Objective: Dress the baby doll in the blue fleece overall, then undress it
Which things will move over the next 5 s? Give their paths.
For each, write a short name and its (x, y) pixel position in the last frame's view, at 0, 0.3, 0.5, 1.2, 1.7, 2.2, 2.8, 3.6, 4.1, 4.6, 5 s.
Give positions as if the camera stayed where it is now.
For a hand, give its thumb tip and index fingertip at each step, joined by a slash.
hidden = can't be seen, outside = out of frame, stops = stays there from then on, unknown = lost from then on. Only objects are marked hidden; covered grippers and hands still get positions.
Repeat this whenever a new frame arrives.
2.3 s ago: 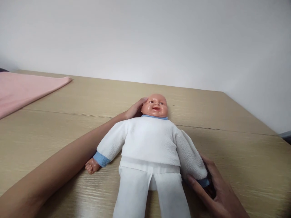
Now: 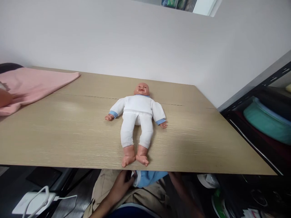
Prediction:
blue fleece overall: (149, 178) (147, 196) (149, 200) (151, 209) (142, 190) (139, 151) (134, 147) (137, 144) (137, 140) (138, 136) (137, 143)
left hand: (137, 172)/(136, 169) (123, 201)/(125, 192) (124, 185)/(124, 183) (146, 203)/(151, 196) (136, 200)/(139, 185) (129, 166)/(142, 140) (127, 153)/(133, 139) (123, 161)/(134, 146) (122, 142)/(136, 141) (127, 133)/(131, 142) (133, 146)/(133, 138)

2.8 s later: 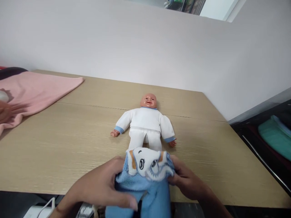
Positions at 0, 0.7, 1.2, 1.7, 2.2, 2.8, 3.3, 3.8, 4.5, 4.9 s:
blue fleece overall: (145, 188) (148, 182) (148, 177) (148, 170) (145, 172) (147, 164) (144, 167) (142, 173) (143, 175) (143, 176)
left hand: (139, 199)/(143, 172) (135, 212)/(144, 183) (133, 186)/(145, 173) (136, 166)/(139, 171) (141, 177)/(140, 163) (136, 157)/(138, 148) (133, 161)/(133, 155) (132, 172)/(133, 164) (129, 174)/(133, 157) (128, 175)/(132, 154)
right hand: (160, 176)/(150, 170) (158, 172)/(147, 164) (159, 176)/(150, 170) (164, 217)/(138, 173) (147, 178)/(143, 163) (150, 156)/(151, 159) (144, 165)/(142, 162) (144, 176)/(143, 157) (146, 175)/(142, 161) (145, 177)/(141, 155)

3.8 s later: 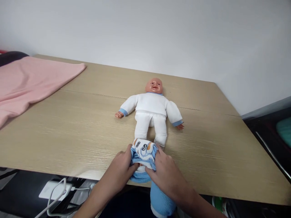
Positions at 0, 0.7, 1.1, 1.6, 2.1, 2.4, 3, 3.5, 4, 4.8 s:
blue fleece overall: (145, 163) (147, 165) (147, 166) (147, 158) (148, 151) (151, 155) (159, 161) (161, 155) (164, 155) (158, 148)
left hand: (136, 161)/(137, 154) (134, 163)/(137, 147) (132, 164)/(136, 145) (135, 154)/(136, 146) (132, 151)/(131, 139) (129, 141)/(130, 136) (162, 150)/(162, 146) (159, 155)/(162, 150) (157, 160)/(160, 153) (146, 154)/(156, 148)
right hand: (147, 166)/(147, 148) (150, 165)/(146, 151) (149, 167)/(146, 147) (148, 156)/(147, 152) (147, 154)/(145, 140) (160, 156)/(162, 147) (173, 158)/(165, 149) (173, 140)/(169, 135) (179, 142)/(173, 139) (176, 144)/(165, 142)

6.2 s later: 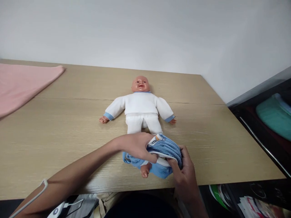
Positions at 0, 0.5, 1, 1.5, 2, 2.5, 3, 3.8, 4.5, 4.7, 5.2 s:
blue fleece overall: (157, 155) (157, 156) (158, 165) (155, 161) (152, 155) (150, 150) (146, 147) (142, 148) (143, 134) (143, 135) (141, 128)
left hand: (156, 161)/(157, 155) (155, 154)/(160, 150) (147, 156)/(155, 146) (152, 157)/(154, 141) (154, 157)/(150, 154) (150, 151)/(153, 139) (155, 155)/(153, 142) (126, 148)/(125, 146) (128, 121)/(127, 121) (129, 122)/(128, 121) (130, 111)/(129, 113)
right hand: (168, 152)/(169, 152) (165, 154)/(167, 144) (165, 171)/(168, 168) (165, 163)/(167, 157) (161, 157)/(166, 149) (163, 152)/(165, 143) (162, 152)/(158, 138) (157, 131)/(159, 131) (154, 117)/(153, 116) (155, 117)/(153, 117) (154, 110)/(154, 112)

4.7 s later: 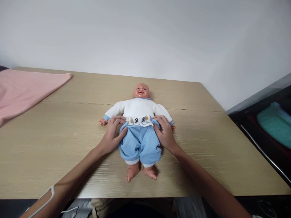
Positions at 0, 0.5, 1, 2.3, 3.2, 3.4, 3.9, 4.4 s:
blue fleece overall: (140, 140) (139, 132) (139, 136) (141, 129) (142, 127) (142, 126) (142, 128) (143, 132)
left hand: (127, 126)/(127, 125) (128, 116)/(128, 117) (126, 118)/(126, 119) (126, 111)/(128, 113) (131, 117)/(131, 117) (129, 114)/(129, 115) (126, 112)/(127, 113) (132, 115)/(131, 115)
right hand: (153, 122)/(151, 122) (152, 115)/(152, 117) (158, 119)/(156, 122) (159, 114)/(155, 115) (161, 113)/(155, 117) (162, 112)/(158, 114) (163, 113)/(159, 113) (162, 120)/(163, 118)

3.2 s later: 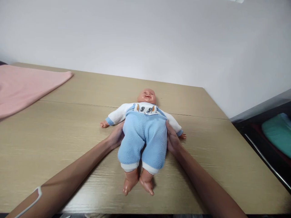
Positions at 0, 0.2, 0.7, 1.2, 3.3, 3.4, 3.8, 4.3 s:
blue fleece overall: (144, 133) (144, 133) (144, 134) (145, 138) (145, 137) (145, 137) (144, 139) (142, 141)
left hand: (134, 122)/(133, 122) (131, 119)/(131, 120) (128, 117)/(129, 117) (135, 121)/(134, 120) (125, 120)/(125, 119) (125, 121)/(124, 120) (125, 114)/(128, 116) (125, 118)/(126, 116)
right hand: (165, 119)/(158, 122) (166, 118)/(161, 119) (167, 119)/(162, 119) (166, 126)/(166, 125) (165, 122)/(163, 123) (164, 122)/(162, 124) (168, 121)/(162, 120) (163, 124)/(163, 125)

